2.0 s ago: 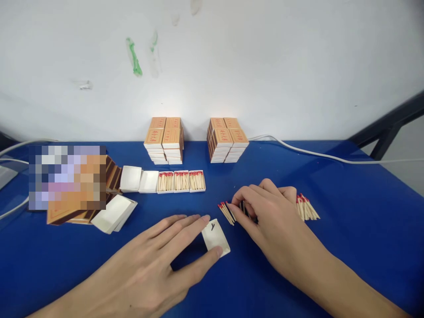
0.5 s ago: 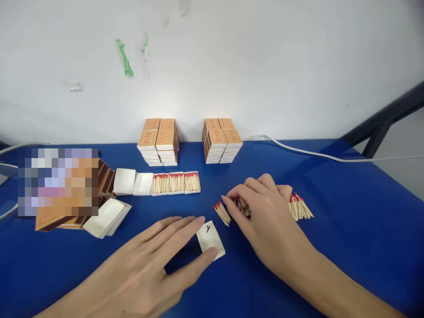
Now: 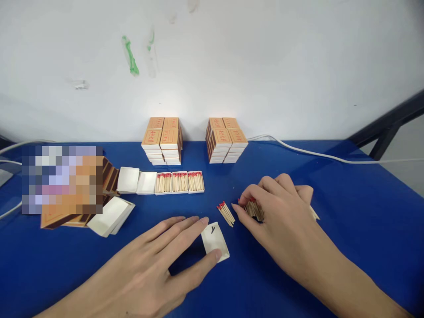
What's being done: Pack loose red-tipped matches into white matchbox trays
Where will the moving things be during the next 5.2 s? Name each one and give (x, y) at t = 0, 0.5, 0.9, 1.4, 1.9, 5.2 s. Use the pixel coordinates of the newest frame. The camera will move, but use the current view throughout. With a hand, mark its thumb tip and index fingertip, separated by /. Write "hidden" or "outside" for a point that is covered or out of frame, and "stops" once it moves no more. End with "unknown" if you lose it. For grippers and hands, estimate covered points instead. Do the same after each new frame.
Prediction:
red-tipped match: hidden (241, 206) (235, 206) (229, 209) hidden hidden
right hand: (239, 202)/(247, 210) (245, 202)/(255, 215) (241, 200)/(246, 213) (229, 200)/(241, 216) (255, 199)/(250, 204) (242, 201)/(247, 206)

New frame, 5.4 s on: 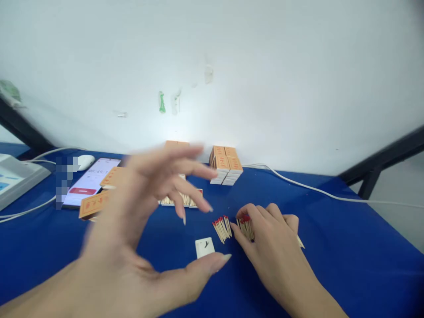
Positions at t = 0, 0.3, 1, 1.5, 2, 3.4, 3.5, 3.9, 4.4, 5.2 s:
left hand: (204, 234)/(184, 149) (191, 258)/(195, 218) (199, 267)/(202, 233) (202, 267)/(202, 233) (200, 266)/(201, 233) (197, 265)/(203, 234) (197, 265)/(203, 234) (197, 265)/(202, 234) (196, 266)/(203, 235) (199, 264)/(204, 235)
right hand: (236, 219)/(241, 225) (234, 220)/(240, 225) (241, 222)/(242, 228) (247, 221)/(248, 233) (246, 223)/(250, 239) (241, 225)/(246, 239) (243, 224)/(247, 240) (245, 223)/(248, 238) (245, 223)/(248, 234) (230, 219)/(233, 231)

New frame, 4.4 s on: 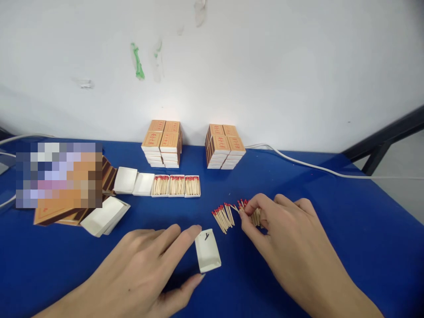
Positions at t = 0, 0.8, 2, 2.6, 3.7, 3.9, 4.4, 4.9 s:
right hand: (248, 211)/(252, 222) (232, 208)/(236, 220) (240, 208)/(240, 216) (254, 210)/(251, 218) (252, 212)/(253, 226) (249, 208)/(249, 218) (247, 210)/(247, 218) (242, 206)/(244, 212)

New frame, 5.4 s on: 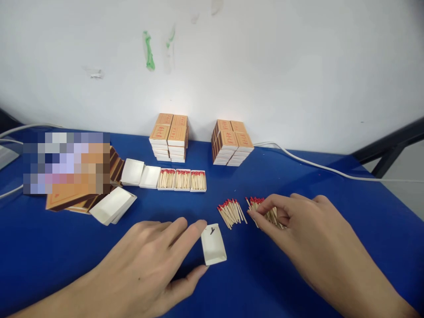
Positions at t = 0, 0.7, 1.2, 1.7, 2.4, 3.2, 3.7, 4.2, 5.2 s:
red-tipped match: (253, 217) (252, 214) (242, 206) hidden hidden hidden hidden hidden hidden
right hand: (255, 207)/(260, 219) (264, 209)/(258, 218) (247, 200)/(249, 212) (257, 199)/(251, 203) (251, 202)/(250, 211) (256, 203)/(256, 212) (248, 207)/(250, 217) (269, 199)/(264, 212) (266, 202)/(260, 211)

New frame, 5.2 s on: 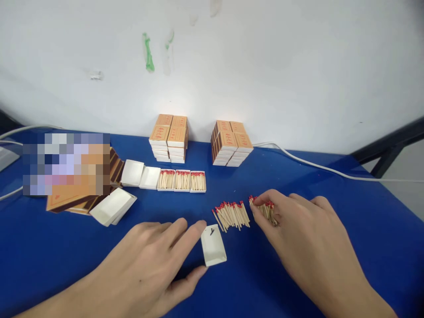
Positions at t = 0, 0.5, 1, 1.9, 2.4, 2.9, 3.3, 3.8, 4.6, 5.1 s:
red-tipped match: hidden hidden hidden hidden hidden (255, 216) (255, 216) (255, 216) (255, 216) (245, 217)
right hand: (266, 202)/(260, 211) (267, 204)/(258, 212) (267, 202)/(260, 212) (255, 204)/(255, 214) (260, 203)/(259, 211) (274, 204)/(265, 212) (272, 204)/(267, 214) (274, 204)/(270, 213) (269, 204)/(266, 215) (246, 210)/(252, 226)

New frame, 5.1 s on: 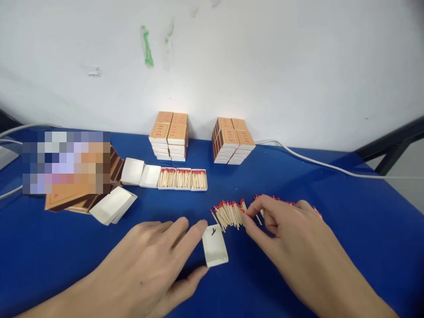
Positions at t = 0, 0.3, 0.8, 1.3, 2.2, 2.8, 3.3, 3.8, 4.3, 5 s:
white matchbox tray with black mark: (215, 246) (215, 246) (215, 246) (215, 246) (215, 246) (215, 246) (215, 246) (215, 246) (215, 246) (212, 255)
red-tipped match: hidden hidden hidden hidden hidden hidden (255, 204) (254, 207) (242, 209) hidden
left hand: (202, 256)/(207, 224) (202, 257)/(207, 225) (204, 257)/(208, 224) (204, 258)/(207, 226) (202, 258)/(207, 226) (202, 258)/(207, 225) (204, 257)/(207, 224) (203, 258)/(207, 226) (202, 257)/(208, 225) (197, 277)/(214, 228)
right hand: (248, 208)/(254, 224) (250, 205)/(251, 221) (248, 204)/(253, 215) (244, 208)/(246, 220) (257, 201)/(260, 206) (263, 204)/(263, 206) (267, 203)/(267, 215) (265, 205)/(265, 216) (247, 203)/(249, 216) (237, 208)/(247, 218)

